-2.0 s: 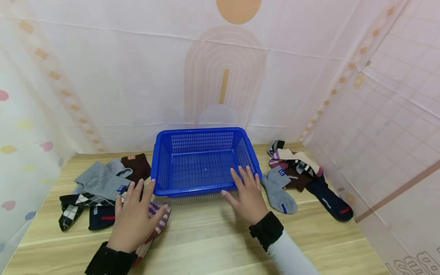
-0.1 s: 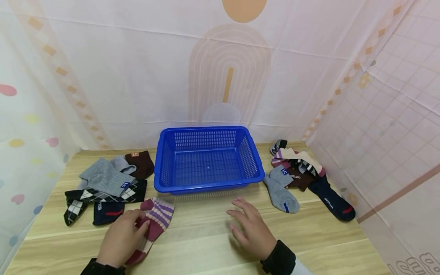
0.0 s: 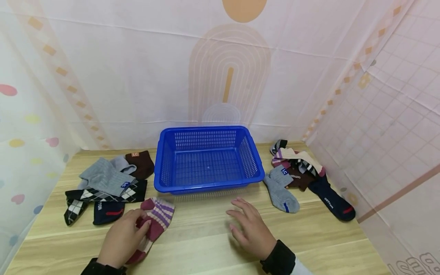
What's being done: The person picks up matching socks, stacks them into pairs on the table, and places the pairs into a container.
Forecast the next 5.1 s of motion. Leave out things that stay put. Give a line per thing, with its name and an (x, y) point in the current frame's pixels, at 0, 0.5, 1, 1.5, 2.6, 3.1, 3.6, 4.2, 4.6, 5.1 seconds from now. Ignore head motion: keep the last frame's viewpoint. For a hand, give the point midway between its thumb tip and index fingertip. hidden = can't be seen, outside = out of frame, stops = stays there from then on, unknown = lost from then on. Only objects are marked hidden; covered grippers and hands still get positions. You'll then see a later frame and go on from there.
cream sock with purple stripes and maroon cuff: (155, 225) (159, 223) (164, 221) (174, 220) (190, 229) (193, 228) (193, 226) (194, 225) (198, 222) (195, 206)
left hand: (140, 220) (146, 216) (153, 211) (160, 206) (178, 197) (187, 213) (189, 209) (186, 201) (182, 195) (175, 185)
right hand: (218, 217) (215, 220) (205, 224) (189, 227) (191, 211) (192, 211) (188, 208) (191, 211) (191, 216) (192, 221)

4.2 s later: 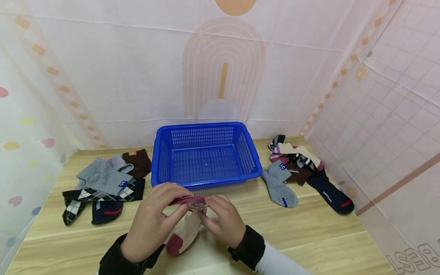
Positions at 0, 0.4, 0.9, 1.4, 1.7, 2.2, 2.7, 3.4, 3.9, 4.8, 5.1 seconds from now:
cream sock with purple stripes and maroon cuff: (190, 222) (194, 219) (190, 204) (185, 204) (178, 200) (182, 206) (190, 218) (194, 225) stops
left hand: (182, 199) (177, 192) (170, 183) (153, 175) (141, 173) (130, 187) (138, 203) (143, 211) (150, 208) (164, 226) (162, 227)
right hand: (188, 208) (188, 213) (190, 218) (196, 219) (203, 218) (217, 207) (225, 204) (222, 207) (211, 209) (209, 223) (212, 222)

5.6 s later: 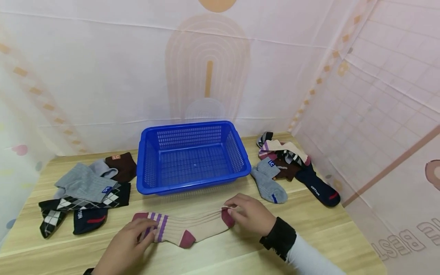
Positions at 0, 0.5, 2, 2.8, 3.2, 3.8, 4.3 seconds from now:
cream sock with purple stripes and maroon cuff: (285, 147) (285, 147) (276, 146) (274, 145) (275, 143) (268, 154) (256, 175)
left hand: (149, 228) (149, 230) (152, 232) (151, 230) (153, 229) (156, 227) (170, 220)
right hand: (217, 206) (247, 180) (265, 149) (269, 143) (272, 141) (265, 144) (251, 160)

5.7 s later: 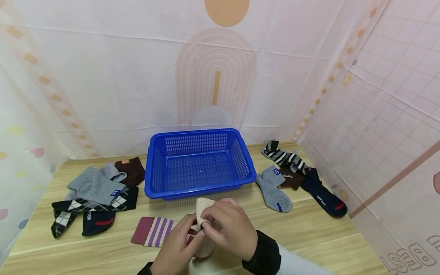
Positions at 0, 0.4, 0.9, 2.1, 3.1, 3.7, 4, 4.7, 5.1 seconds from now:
cream sock with purple stripes and maroon cuff: (204, 214) (206, 223) (211, 221) (206, 219) (201, 225) (191, 222) (184, 221) (176, 221) (184, 228)
left hand: (197, 220) (192, 223) (180, 226) (184, 214) (171, 207) (150, 199) (134, 194) (114, 199) (124, 209)
right hand: (193, 219) (197, 215) (209, 206) (192, 214) (196, 227) (203, 234) (207, 234) (216, 222) (221, 216)

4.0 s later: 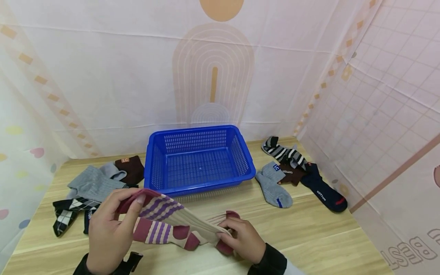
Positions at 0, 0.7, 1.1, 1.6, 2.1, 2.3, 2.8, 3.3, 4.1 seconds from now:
cream sock with purple stripes and maroon cuff: (184, 218) (175, 219) (184, 225) (188, 236) (189, 232) (190, 229) stops
left hand: (133, 192) (113, 198) (124, 207) (130, 221) (132, 215) (133, 216) (135, 219) (133, 216) (141, 220)
right hand: (207, 231) (215, 219) (221, 213) (218, 218) (217, 211) (217, 209) (220, 211) (221, 210) (220, 216)

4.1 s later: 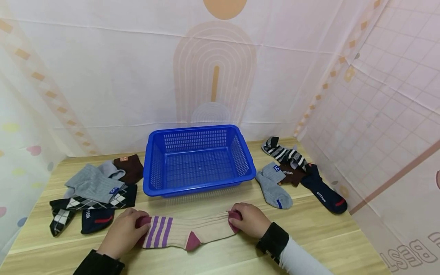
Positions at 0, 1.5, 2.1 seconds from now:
cream sock with purple stripes and maroon cuff: (192, 231) (195, 198) (197, 164)
left hand: (140, 220) (137, 191) (141, 148)
right hand: (220, 216) (227, 183) (230, 148)

